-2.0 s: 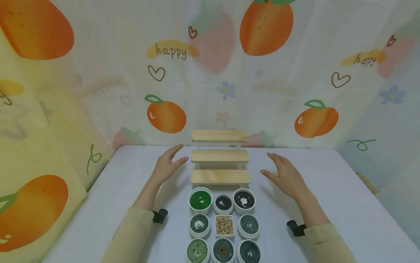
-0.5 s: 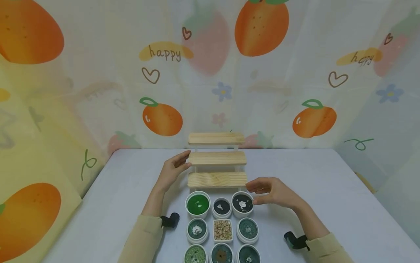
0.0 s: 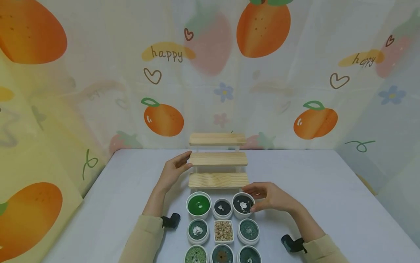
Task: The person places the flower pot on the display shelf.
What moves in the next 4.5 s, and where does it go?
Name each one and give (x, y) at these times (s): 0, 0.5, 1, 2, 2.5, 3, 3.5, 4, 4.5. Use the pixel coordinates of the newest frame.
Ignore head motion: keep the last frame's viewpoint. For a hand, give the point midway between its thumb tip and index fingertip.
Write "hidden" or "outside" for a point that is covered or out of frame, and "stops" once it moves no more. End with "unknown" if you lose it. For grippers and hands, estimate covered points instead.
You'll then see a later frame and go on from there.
large white pot with black filling: (243, 205) (243, 205) (243, 204) (243, 197) (234, 184) (224, 170) (211, 150) (202, 137) (198, 132)
right hand: (242, 198) (240, 201) (239, 201) (240, 192) (231, 181) (222, 165) (209, 147) (199, 135) (195, 129)

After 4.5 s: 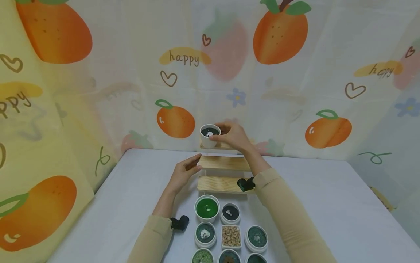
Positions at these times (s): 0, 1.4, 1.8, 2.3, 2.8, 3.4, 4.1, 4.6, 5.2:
right hand: (208, 132) (207, 130) (212, 128) (222, 127) (226, 137) (231, 165) (236, 187) (233, 200) (229, 207)

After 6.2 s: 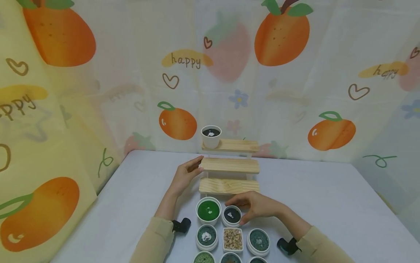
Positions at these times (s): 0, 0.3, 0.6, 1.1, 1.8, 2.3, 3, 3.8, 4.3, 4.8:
small white pot with black filling: (232, 216) (232, 216) (232, 216) (233, 213) (235, 209) (235, 200) (234, 181) (235, 157) (235, 147) (233, 141)
right hand: (228, 213) (228, 213) (228, 213) (229, 210) (232, 206) (231, 196) (230, 179) (232, 155) (231, 145) (229, 138)

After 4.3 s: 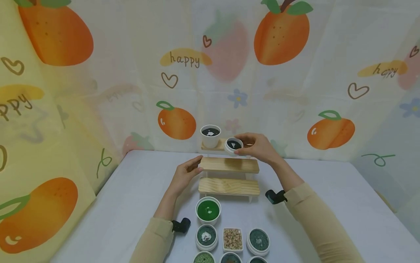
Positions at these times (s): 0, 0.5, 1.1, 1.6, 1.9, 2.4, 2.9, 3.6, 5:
small white pot with black filling: (234, 146) (232, 140) stops
right hand: (230, 144) (229, 138) (228, 135) (228, 135) (228, 135) (232, 130) (238, 134) (226, 161) (207, 202)

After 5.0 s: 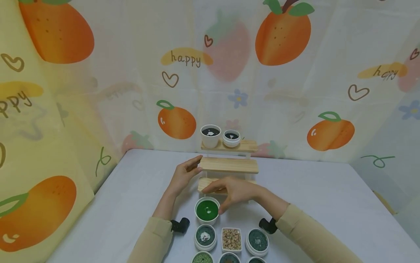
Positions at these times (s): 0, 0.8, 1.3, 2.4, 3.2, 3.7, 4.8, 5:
white pot with bright green filling: (207, 210) (207, 210) (208, 210) (208, 210) (215, 197) (227, 184) (250, 159) (252, 157)
right hand: (207, 202) (205, 205) (205, 206) (205, 205) (213, 192) (225, 180) (248, 156) (250, 153)

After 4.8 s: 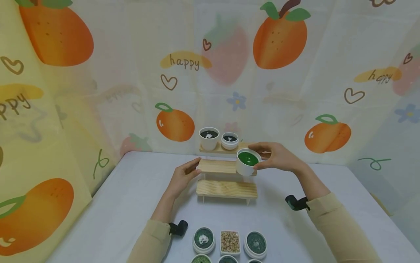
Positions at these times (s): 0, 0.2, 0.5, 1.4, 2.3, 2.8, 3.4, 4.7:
white pot with bright green filling: (248, 161) (250, 159) (253, 156) (255, 145) (251, 140) stops
right hand: (246, 158) (248, 155) (252, 151) (254, 142) (250, 135) (249, 134) (249, 134) (260, 139)

